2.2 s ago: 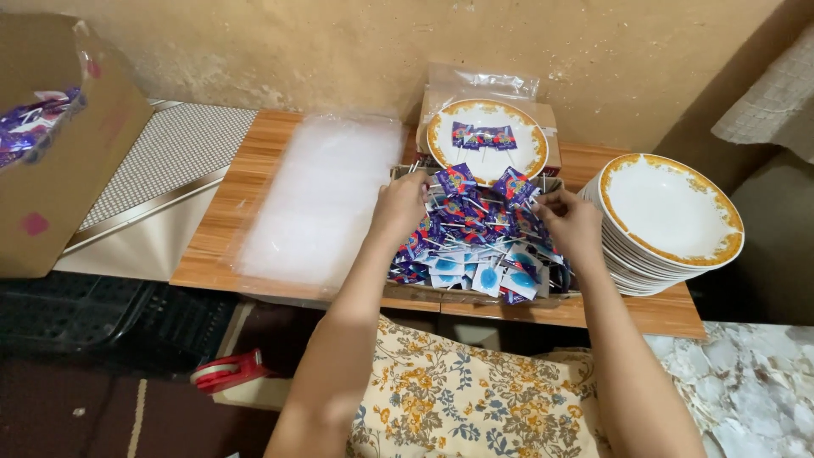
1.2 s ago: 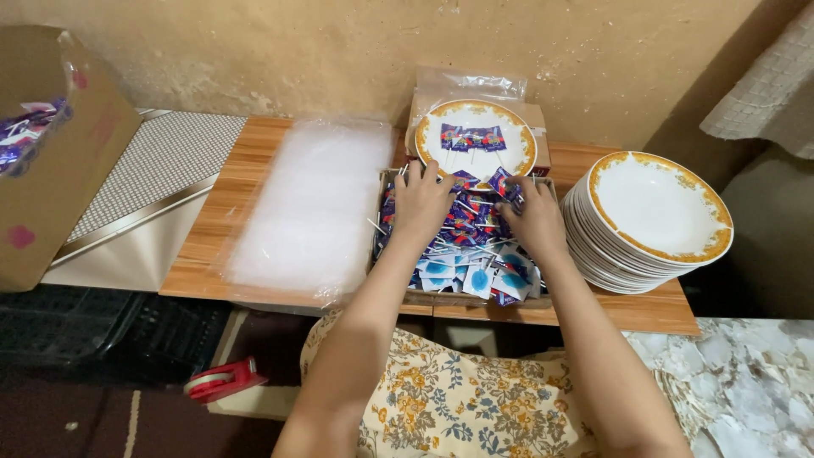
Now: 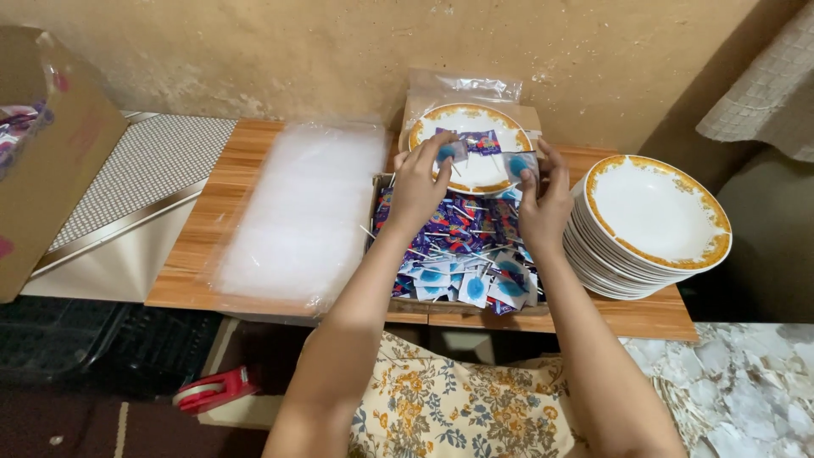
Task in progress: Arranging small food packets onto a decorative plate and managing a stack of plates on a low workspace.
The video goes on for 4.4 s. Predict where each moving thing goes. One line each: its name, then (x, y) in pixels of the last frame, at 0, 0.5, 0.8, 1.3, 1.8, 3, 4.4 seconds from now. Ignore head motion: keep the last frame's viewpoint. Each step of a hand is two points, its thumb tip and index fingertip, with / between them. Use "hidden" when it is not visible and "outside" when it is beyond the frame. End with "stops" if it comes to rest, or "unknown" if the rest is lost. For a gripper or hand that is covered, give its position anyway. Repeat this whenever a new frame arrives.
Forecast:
purple lollipop packet: (452, 153) (459, 169) (465, 176) (467, 169) (468, 169) hidden (463, 176)
purple lollipop packet: (519, 165) (493, 178) (483, 179) (480, 171) stops
left hand: (447, 159)/(455, 135) (447, 172)/(462, 169) (448, 182)/(463, 171) (460, 183)/(462, 173) (463, 178)/(460, 164) (466, 164)/(463, 150) (465, 173)/(476, 148)
right hand: (529, 171)/(541, 143) (497, 186)/(487, 177) (487, 188)/(477, 177) (483, 180)/(477, 176) (481, 177)/(477, 174) (485, 176)/(482, 172) (489, 178)/(484, 175)

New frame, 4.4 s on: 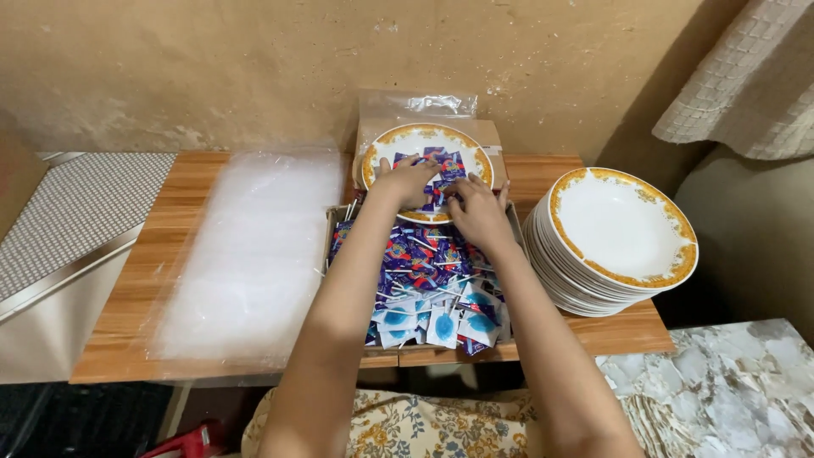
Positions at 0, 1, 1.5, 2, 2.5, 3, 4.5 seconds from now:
purple lollipop packet: (425, 198) (415, 197) (414, 190) (415, 186) (421, 190) (429, 193) (423, 198)
left hand: (426, 196)/(437, 168) (415, 197)/(429, 172) (398, 184)/(414, 179) (398, 193)/(412, 185) (401, 198)/(416, 187) (406, 211)/(418, 198) (369, 298)/(381, 259)
right hand: (452, 201)/(447, 197) (449, 198)/(444, 196) (440, 195)/(437, 184) (438, 192)/(434, 177) (448, 189)/(441, 178) (457, 200)/(448, 191) (501, 298)/(496, 265)

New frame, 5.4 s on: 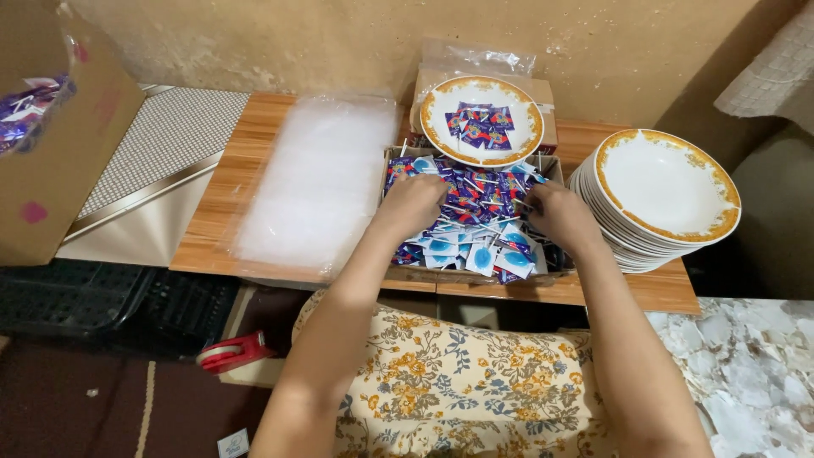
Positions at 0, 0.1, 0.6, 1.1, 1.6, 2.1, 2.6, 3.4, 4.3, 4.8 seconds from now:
purple lollipop packet: hidden (446, 194) (432, 172) (428, 160) (444, 153) (451, 139) (442, 140) (443, 135) (457, 139) (457, 141)
purple lollipop packet: hidden (532, 198) (536, 180) (535, 175) (539, 168) (542, 165) (541, 164) (539, 165) (531, 147) (522, 141)
left hand: (430, 205)/(438, 206) (436, 200)/(444, 200) (422, 164)/(428, 153) (431, 161)/(424, 140) (457, 166)/(451, 149) (451, 146)/(458, 136) (447, 137)/(443, 132) (444, 143)/(443, 126) (455, 151)/(455, 139) (451, 137)/(455, 130)
right hand: (533, 218)/(532, 206) (533, 210)/(533, 199) (551, 165)/(554, 158) (528, 181)/(551, 154) (535, 172)/(543, 162) (543, 169)/(550, 160) (542, 169)/(552, 159) (540, 170)/(548, 159) (534, 160)/(535, 145) (525, 152)/(524, 138)

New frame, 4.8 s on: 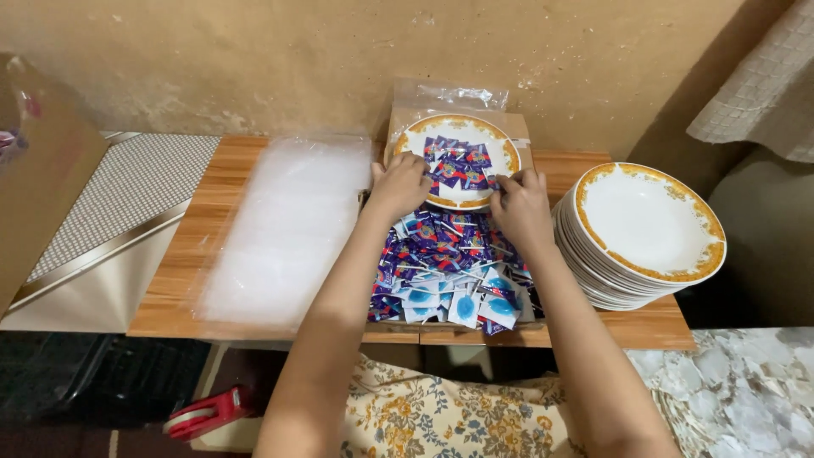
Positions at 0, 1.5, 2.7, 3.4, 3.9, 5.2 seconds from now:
purple lollipop packet: (495, 183) (468, 175) (476, 180) stops
left hand: (423, 180)/(428, 171) (450, 189)/(445, 152) (414, 186)/(422, 179) (401, 292)/(404, 250) (408, 274)/(417, 252) (422, 190)/(427, 184)
right hand: (499, 193)/(497, 180) (473, 187)/(473, 162) (494, 201)/(484, 190) (518, 274)/(509, 234) (510, 257)/(509, 242) (503, 205)/(508, 195)

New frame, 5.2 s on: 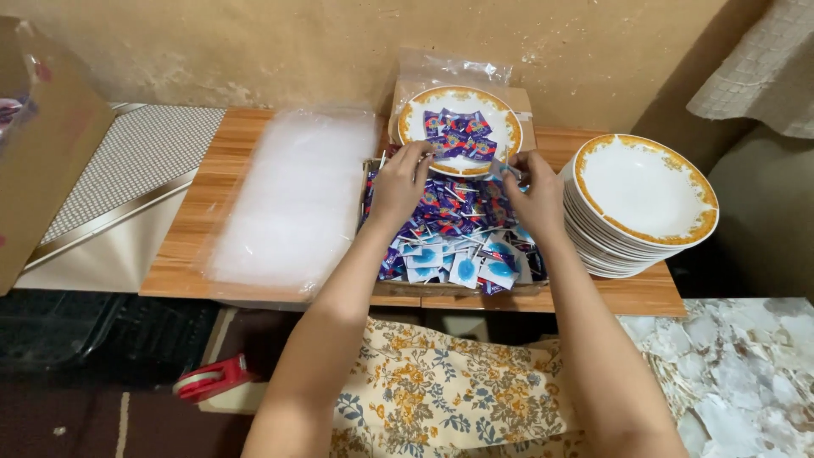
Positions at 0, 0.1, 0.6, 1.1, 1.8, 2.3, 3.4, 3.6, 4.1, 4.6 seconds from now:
purple lollipop packet: (430, 151) (437, 153) (455, 157) (452, 170) (453, 159) (451, 157) (437, 156) stops
purple lollipop packet: (504, 172) (502, 169) (504, 157) (511, 164) (481, 161) (474, 159) stops
left hand: (427, 157)/(432, 151) (434, 159)/(442, 150) (456, 164)/(467, 148) (450, 178)/(453, 168) (448, 159)/(459, 159) (453, 168)/(456, 152) (421, 173)/(422, 168) (407, 179)/(409, 181) (368, 209)/(373, 183) (389, 207)/(385, 184)
right hand: (505, 174)/(510, 165) (504, 168)/(509, 159) (505, 162)/(498, 151) (507, 164)/(504, 156) (491, 165)/(485, 159) (481, 167)/(472, 162) (509, 178)/(507, 170) (516, 213)/(518, 205) (522, 259)/(523, 230) (520, 241)/(522, 230)

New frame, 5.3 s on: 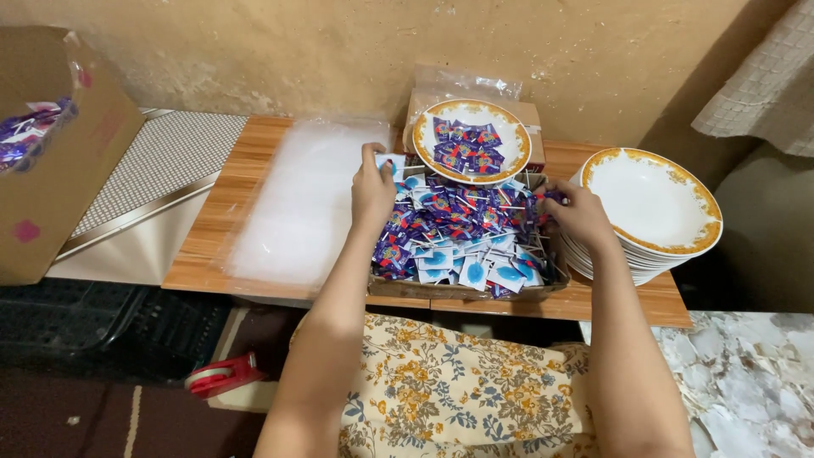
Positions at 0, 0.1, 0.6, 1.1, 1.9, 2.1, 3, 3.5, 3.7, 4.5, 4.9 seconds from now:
purple lollipop packet: (390, 167) (391, 164) (412, 152) (427, 147) (439, 148) stops
purple lollipop packet: (552, 195) (551, 191) (526, 176) (522, 158) (512, 154) stops
left hand: (385, 167)/(385, 151) (384, 163)/(387, 144) (407, 163)/(409, 138) (418, 154)/(428, 143) (429, 159)/(431, 131) (427, 160)/(434, 147) (430, 130)/(428, 135) (434, 135)/(425, 138) (435, 129)/(428, 136) (428, 124)/(420, 129) (436, 122)/(434, 134)
right hand: (543, 208)/(540, 194) (536, 201)/(537, 184) (539, 185)/(539, 166) (531, 172)/(531, 150) (513, 166)/(520, 151) (515, 166)/(520, 158) stops

